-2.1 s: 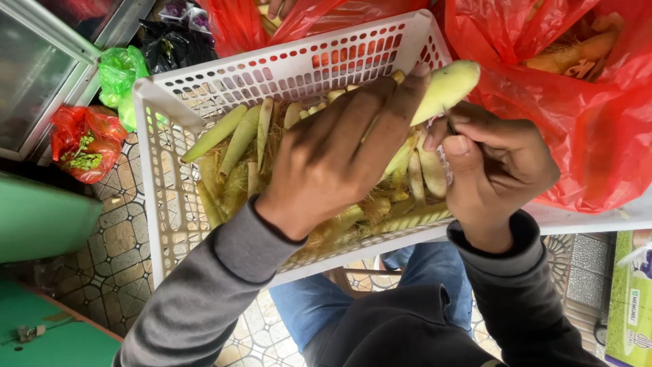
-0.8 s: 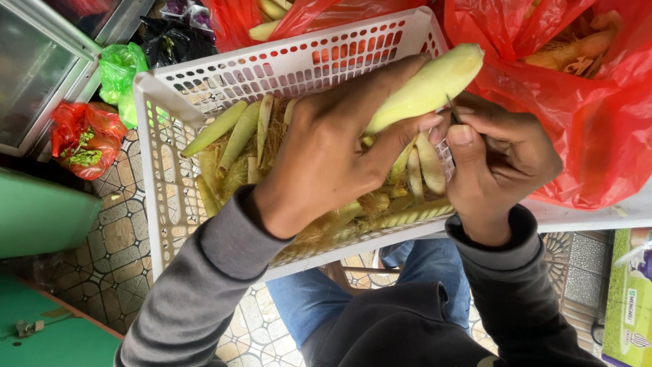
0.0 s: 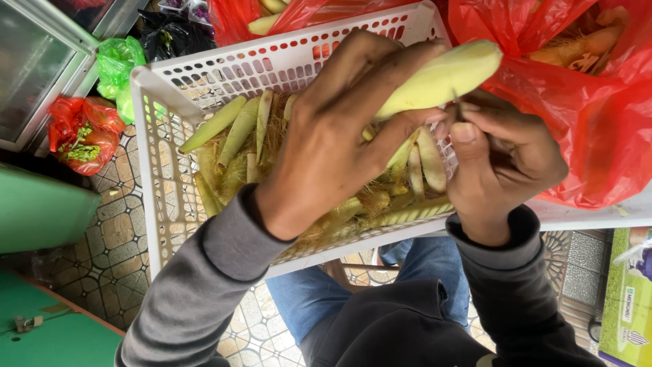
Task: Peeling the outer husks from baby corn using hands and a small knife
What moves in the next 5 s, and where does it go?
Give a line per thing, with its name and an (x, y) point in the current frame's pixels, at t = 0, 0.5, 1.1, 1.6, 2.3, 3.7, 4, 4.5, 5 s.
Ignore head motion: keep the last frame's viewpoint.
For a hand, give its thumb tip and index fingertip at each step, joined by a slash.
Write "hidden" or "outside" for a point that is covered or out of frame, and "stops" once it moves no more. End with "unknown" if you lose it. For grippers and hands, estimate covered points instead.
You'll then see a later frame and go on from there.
small black-handled knife: (458, 111) (464, 111) (467, 112) (463, 110) (452, 105) (456, 152) (444, 121) (426, 94) (433, 125)
plump pale green baby corn: (433, 82) (434, 84) (438, 82) (436, 85) (423, 79) (387, 66) (396, 59) (390, 62) (388, 59)
left hand: (429, 105)/(427, 44) (432, 105)/(431, 56) (426, 102)/(431, 48) (430, 111)/(428, 53) (417, 102)/(426, 48) (365, 50)/(405, 77) (398, 89)/(392, 3) (397, 93)/(391, 20) (393, 91)/(384, 21)
right hand: (461, 124)/(472, 113) (466, 125)/(479, 111) (468, 127)/(475, 116) (464, 120)/(473, 107) (453, 115)/(461, 104) (468, 109)/(472, 102) (458, 117)/(466, 110) (433, 103)/(434, 97) (428, 102)/(430, 99)

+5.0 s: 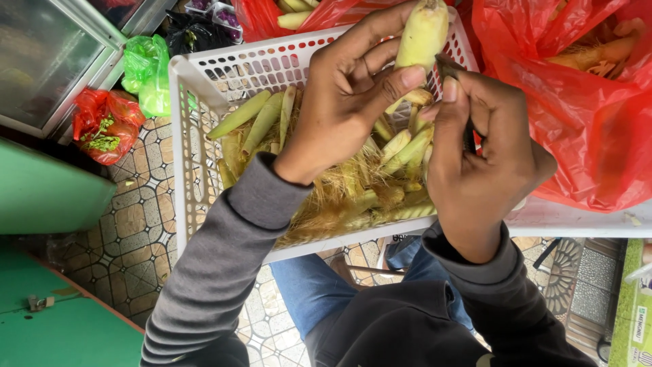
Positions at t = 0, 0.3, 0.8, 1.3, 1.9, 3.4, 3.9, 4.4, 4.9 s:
small black-handled knife: (461, 107) (449, 128) (476, 110) (504, 92) (504, 100) (483, 104) (482, 101) (481, 103) (474, 106)
plump pale green baby corn: (421, 46) (415, 41) (399, 40) (442, 70) (460, 71) (438, 62) (441, 65) (436, 68) (427, 77)
rolled pale green corn husk: hidden hidden hidden hidden hidden hidden (397, 68) (352, 45) (362, 53)
left hand: (424, 76)/(420, 10) (418, 69)/(411, 10) (399, 44)/outside (435, 97)/(439, 51) (429, 98)/(446, 60) (438, 77)/(380, 76) (417, 77)/(395, 48) (392, 45)/(374, 6) (399, 47)/(396, 39)
right hand: (457, 85)/(459, 83) (438, 95)/(441, 83) (465, 77)/(447, 75) (477, 45)/(472, 48) (489, 44)/(476, 62) (472, 78)/(473, 22) (451, 79)/(459, 29) (447, 77)/(458, 37) (440, 81)/(448, 41)

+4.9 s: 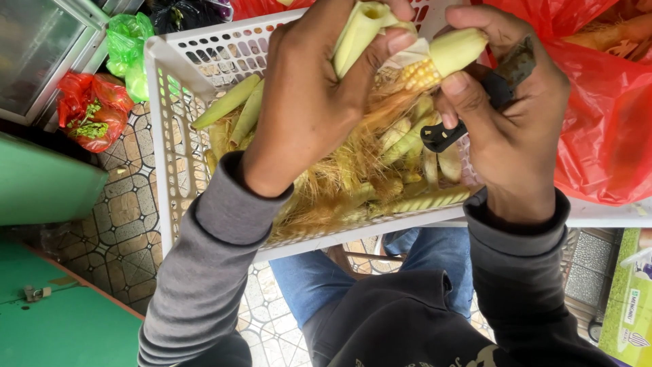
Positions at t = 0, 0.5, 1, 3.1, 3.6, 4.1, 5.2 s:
small black-handled knife: (487, 97) (513, 86) (542, 81) hidden (613, 217) (574, 131) (529, 143)
plump pale green baby corn: (433, 63) (465, 43) (545, 2) hidden hidden hidden hidden
rolled pale green corn husk: (359, 36) (394, 73) (340, 40) hidden hidden hidden hidden
left hand: (403, 28)/(400, 19) (445, 108)/(443, 71) (384, 43)/(381, 40) (320, 79)/(315, 62) (351, 155)/(312, 131) (372, 123)/(400, 110) (504, 132)/(501, 84)
right hand: (449, 68)/(459, 20) (494, 42)/(499, 25) outside unknown

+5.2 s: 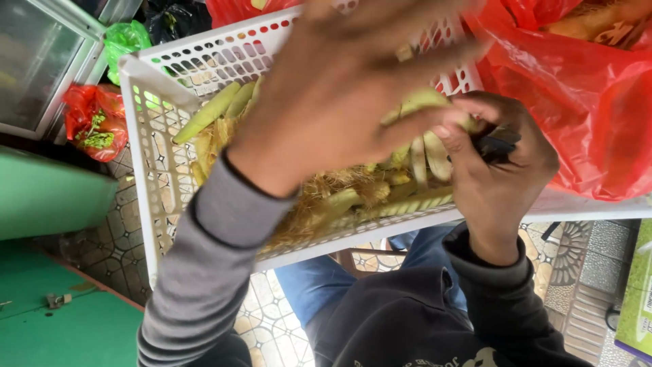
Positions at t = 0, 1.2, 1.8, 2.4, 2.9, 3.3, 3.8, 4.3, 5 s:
small black-handled knife: (494, 143) (464, 111) (470, 110) (478, 111) (471, 112) (474, 116) (467, 115) (464, 117) (439, 110)
yellow-green baby corn with blunt base: (428, 108) (436, 89) (448, 87) (449, 90) (447, 92) (446, 92) (442, 92) (435, 91) (418, 69)
left hand: (463, 135)/(457, 86) (438, 113)/(438, 72) (428, 108)/(443, 57) (446, 119)/(444, 70) (443, 119)/(440, 68) (444, 114)/(446, 74) (434, 116)/(451, 76) (422, 107)/(442, 95) (426, 105)/(417, 40)
right hand: (446, 124)/(466, 101) (472, 127)/(481, 114) (475, 129)/(485, 113) (481, 131)/(492, 114) (479, 126)/(485, 114) (481, 130)/(490, 115) (472, 130)/(476, 115) (474, 131)/(475, 115) (452, 121)/(456, 103)

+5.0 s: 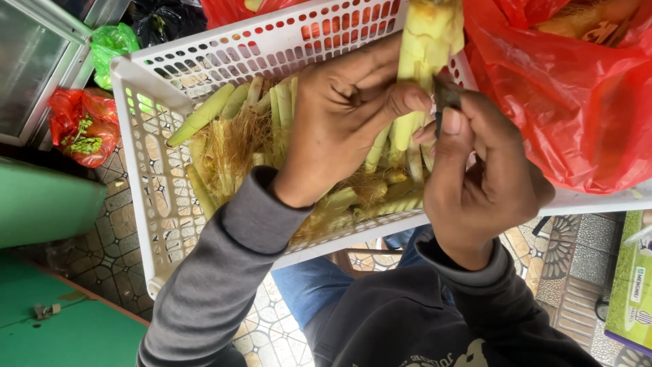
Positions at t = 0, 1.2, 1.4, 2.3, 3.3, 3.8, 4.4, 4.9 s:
small black-handled knife: (444, 107) (455, 150) (457, 157) (476, 102) (490, 105) (520, 93) outside outside
yellow-green baby corn with blunt base: (421, 66) (322, 41) (377, 73) (423, 90) (419, 78) (454, 59) hidden hidden
thin yellow-green corn husk: hidden hidden hidden hidden (346, 61) (351, 159) stops
left hand: (429, 102)/(421, 37) (282, 2)/(288, 27) (377, 49)/(400, 11) (412, 98)/(407, 89) (358, 35)/outside (405, 86)/(396, 28) (365, 125)/(367, 114) (332, 121)/(331, 122)
right hand: (457, 117)/(461, 99) (380, 120)/(378, 113) (499, 71)/(465, 32) (441, 66)/(442, 67) (436, 94)/(460, 56) (477, 65)/(500, 33) outside outside

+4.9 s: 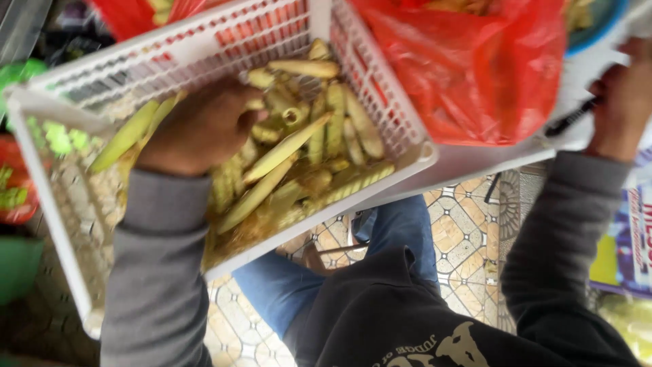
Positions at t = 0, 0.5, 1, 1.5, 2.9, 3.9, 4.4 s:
small black-handled knife: (581, 112) (516, 136) (397, 89) (428, 78) (370, 98) (364, 83) (355, 86)
slender baby corn with narrow stalk: hidden hidden hidden hidden (295, 82) (331, 67) (329, 69)
left hand: (263, 112)/(264, 114) (227, 72)/(221, 82) (307, 55)/(310, 54) (267, 101)/(290, 95) (291, 59)/outside (329, 93)/(316, 65) (307, 96)/(308, 78)
right hand: (631, 46)/(617, 49) (554, 135)/(502, 101) (420, 50)/(419, 41) (461, 46)/(457, 32) (332, 92)/(336, 70) (371, 95)/(380, 77) (363, 91)/(369, 80)

